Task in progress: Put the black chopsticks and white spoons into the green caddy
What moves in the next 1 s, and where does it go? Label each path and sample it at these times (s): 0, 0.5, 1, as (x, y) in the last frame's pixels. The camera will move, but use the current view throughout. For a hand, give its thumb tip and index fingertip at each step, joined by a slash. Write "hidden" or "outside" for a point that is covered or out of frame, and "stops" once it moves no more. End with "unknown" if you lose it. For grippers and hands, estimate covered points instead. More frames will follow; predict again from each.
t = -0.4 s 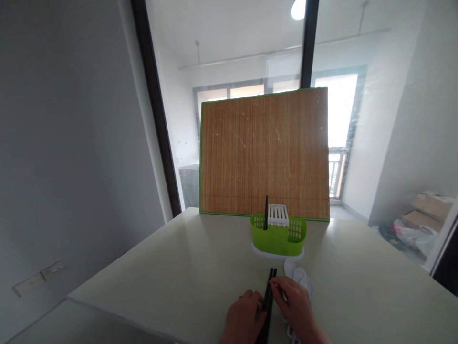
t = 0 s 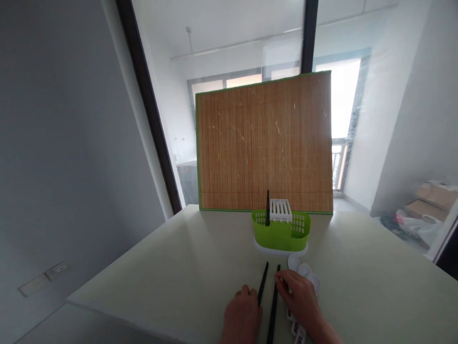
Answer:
black chopstick: (262, 287) (248, 281) (249, 255)
left hand: (250, 309)/(254, 303) (234, 290)/(240, 291) (243, 270)/(247, 271)
right hand: (278, 281)/(274, 282) (277, 281)/(274, 284) (247, 251)/(247, 260)

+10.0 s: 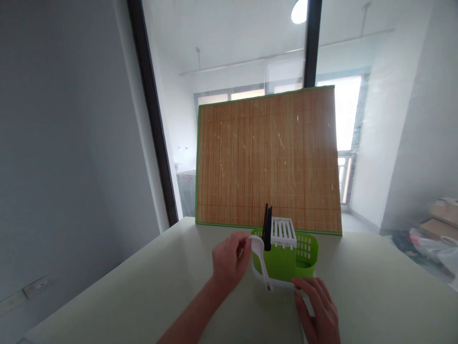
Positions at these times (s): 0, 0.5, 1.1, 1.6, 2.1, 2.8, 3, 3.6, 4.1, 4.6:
white plastic spoon: (261, 258) (258, 226) (260, 232) (260, 232) (260, 232) (260, 232) (260, 232) (260, 232) hidden hidden
white plastic spoon: (309, 316) (309, 316) (309, 316) (306, 318) (288, 299) (281, 306) (280, 309) (255, 219) (260, 233) (259, 232)
left hand: (248, 243)/(248, 241) (256, 213)/(254, 214) (253, 227)/(252, 220) (265, 285)/(269, 280) (269, 290)/(273, 286) (277, 312)/(277, 295) (279, 308)/(281, 303) (251, 207)/(251, 203) (256, 227)/(255, 220) (267, 280)/(270, 274)
right hand: (299, 298)/(294, 284) (294, 293)/(287, 284) (300, 282)/(296, 284) (310, 301)/(311, 307) (300, 285)/(294, 279) (291, 307)/(283, 296) (289, 307)/(281, 295) (295, 302)/(287, 289) (293, 296)/(286, 285) (318, 292)/(325, 304)

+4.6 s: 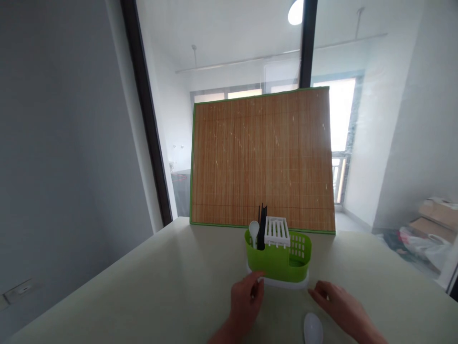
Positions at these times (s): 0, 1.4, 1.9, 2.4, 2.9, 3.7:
white plastic spoon: (313, 330) (272, 290) (238, 222) (253, 228) (250, 231) hidden
left hand: (261, 279)/(265, 273) (269, 294)/(272, 289) (231, 215)/(229, 215) (249, 222)/(247, 224) (251, 244)/(250, 247) (269, 313)/(280, 307)
right hand: (312, 290)/(318, 302) (285, 300)/(276, 285) (291, 294)/(286, 278) (288, 291)/(281, 279) (285, 292)/(278, 285) (292, 273)/(292, 265)

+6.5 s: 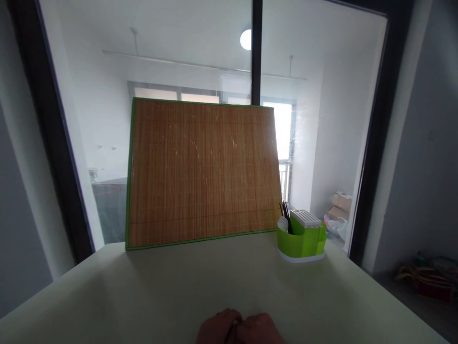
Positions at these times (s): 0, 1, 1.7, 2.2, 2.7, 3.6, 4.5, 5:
green utensil caddy: (301, 240) (301, 240) (268, 268) (251, 278) (254, 284) stops
bunch of white spoons: (283, 226) (283, 226) (283, 226) (283, 226) (283, 226) (223, 260) outside outside
left hand: (233, 330)/(240, 326) (224, 305)/(230, 301) (221, 304)/(228, 300) (218, 304)/(224, 302) (205, 269)/(198, 259) (228, 248)/(223, 248) outside outside/(104, 343)
right hand: outside/(241, 342) (293, 240)/(294, 239) (253, 267)/(250, 271) (228, 280)/(225, 283) (220, 340)/outside (227, 334)/(223, 339) (230, 343)/outside (231, 343)/outside

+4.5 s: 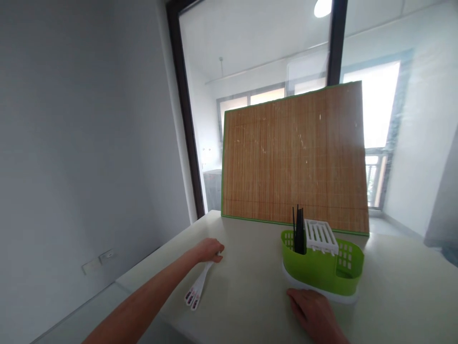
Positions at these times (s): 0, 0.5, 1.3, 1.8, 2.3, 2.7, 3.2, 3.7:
bunch of black chopsticks: (300, 231) (300, 231) (300, 231) (297, 232) (292, 228) (216, 223) (170, 274) (173, 273)
left hand: (219, 259)/(218, 258) (219, 264)/(218, 258) (290, 222)/(284, 215) (302, 217)/(302, 222) (294, 201)/(294, 217) (235, 207)/(231, 213) (195, 248)/(190, 247) (201, 245)/(196, 245)

